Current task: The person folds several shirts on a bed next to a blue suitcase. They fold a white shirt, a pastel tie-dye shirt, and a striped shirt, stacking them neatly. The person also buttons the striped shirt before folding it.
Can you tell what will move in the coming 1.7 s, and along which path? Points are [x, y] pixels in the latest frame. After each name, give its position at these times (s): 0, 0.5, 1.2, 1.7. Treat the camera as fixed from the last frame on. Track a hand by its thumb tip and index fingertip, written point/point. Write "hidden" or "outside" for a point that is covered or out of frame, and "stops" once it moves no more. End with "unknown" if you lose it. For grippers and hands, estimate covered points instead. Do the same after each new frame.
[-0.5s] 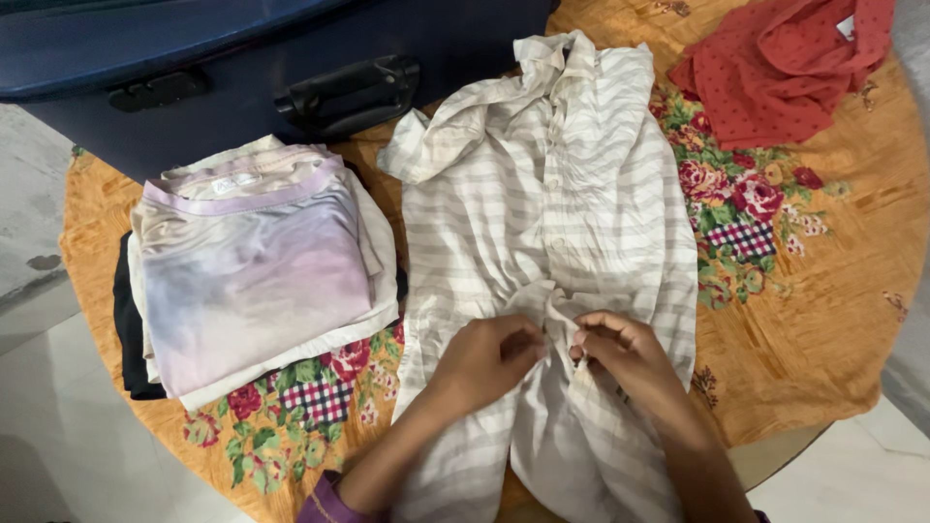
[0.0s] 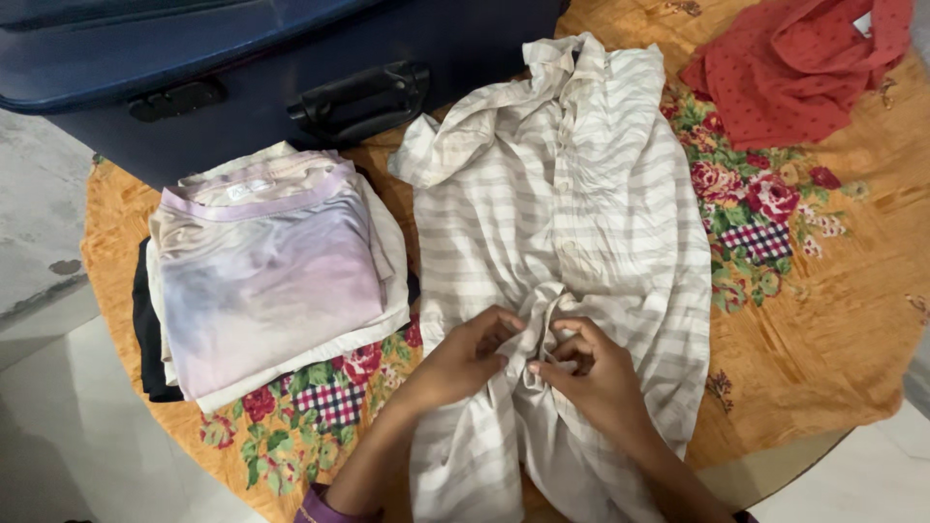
left hand: [508, 358]/[525, 323] [537, 371]/[542, 348] [563, 371]/[550, 365] [557, 364]/[554, 356]
right hand: [537, 364]/[549, 330] [554, 358]/[559, 329] [568, 365]/[573, 330] [579, 371]/[570, 336]

